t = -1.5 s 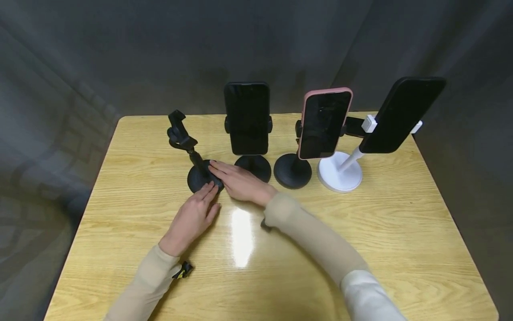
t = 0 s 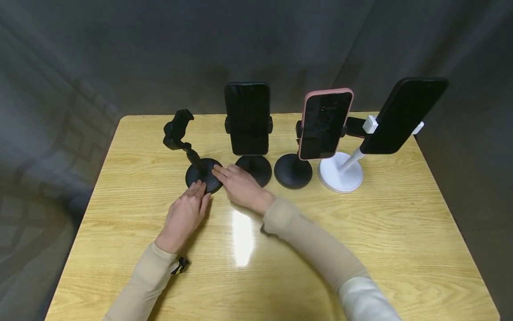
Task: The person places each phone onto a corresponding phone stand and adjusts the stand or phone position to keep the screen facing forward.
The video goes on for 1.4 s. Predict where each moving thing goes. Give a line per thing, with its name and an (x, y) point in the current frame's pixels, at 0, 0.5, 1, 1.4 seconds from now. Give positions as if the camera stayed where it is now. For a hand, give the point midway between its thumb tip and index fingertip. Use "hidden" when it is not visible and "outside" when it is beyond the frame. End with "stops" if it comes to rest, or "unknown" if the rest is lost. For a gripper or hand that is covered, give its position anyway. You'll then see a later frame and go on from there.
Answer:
left hand: (208, 190) (202, 185) (200, 179) (201, 180)

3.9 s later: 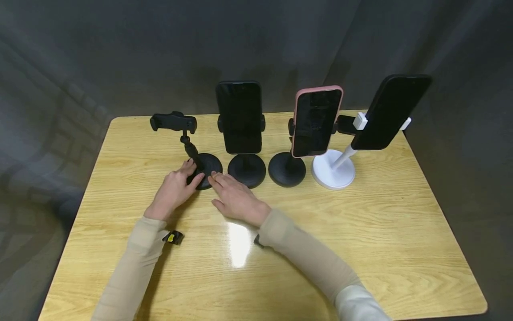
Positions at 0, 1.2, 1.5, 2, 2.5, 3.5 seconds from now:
left hand: (198, 169) (203, 187) (207, 192) (215, 199) (221, 204) (228, 207)
right hand: (211, 190) (262, 205) (280, 203) (304, 203) (324, 196) (357, 170)

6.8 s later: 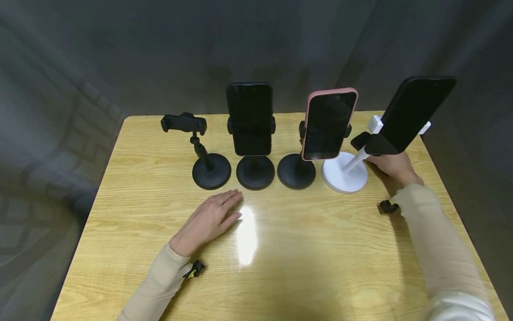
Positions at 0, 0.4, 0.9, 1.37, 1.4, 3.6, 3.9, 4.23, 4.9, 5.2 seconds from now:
black smartphone: (374, 143) (379, 147) (398, 148) (412, 145) (413, 145) (401, 148) (374, 157) (351, 164) (306, 190) (294, 198)
right hand: (374, 149) (385, 145) (404, 140) (420, 130) (421, 130) (417, 144) (387, 155) (360, 166) (308, 193) (297, 201)

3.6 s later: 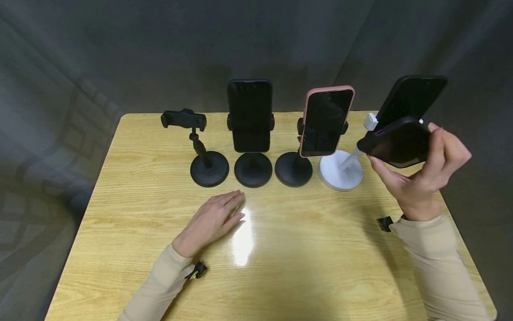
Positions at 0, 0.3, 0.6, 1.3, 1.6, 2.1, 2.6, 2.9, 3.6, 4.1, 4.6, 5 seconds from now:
black smartphone: (395, 144) (371, 151) (348, 159) (304, 185) (293, 193) (278, 205) (268, 214) (263, 219) (262, 222) (263, 217) (267, 206) (269, 202)
left hand: (245, 207) (246, 206) (247, 206) (252, 203) (250, 201) (254, 200) (261, 203) (266, 213) (265, 227) (266, 225) (266, 217) (266, 217)
right hand: (411, 140) (382, 151) (356, 162) (306, 188) (295, 196) (282, 208) (274, 218) (271, 221) (271, 224) (272, 218) (274, 215) (276, 209)

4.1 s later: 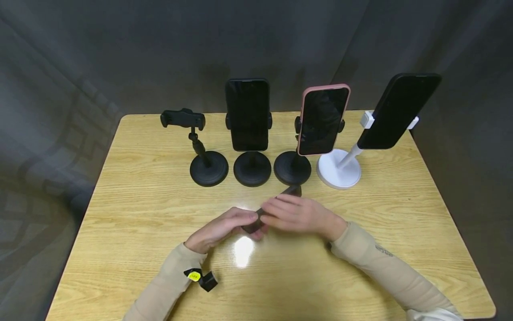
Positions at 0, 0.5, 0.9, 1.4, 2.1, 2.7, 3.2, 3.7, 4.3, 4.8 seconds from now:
black smartphone: (261, 216) (265, 205) (268, 200) (266, 194) (262, 190) (263, 195) (266, 198) (268, 200) stops
left hand: (265, 223) (265, 216) (265, 215) (263, 212) (262, 209) (261, 211) (262, 213) (264, 215) (264, 214) (251, 204)
right hand: (271, 216) (272, 213) (274, 207) (280, 193) (281, 180) (277, 181) (275, 182) (275, 184) (276, 189) (276, 190)

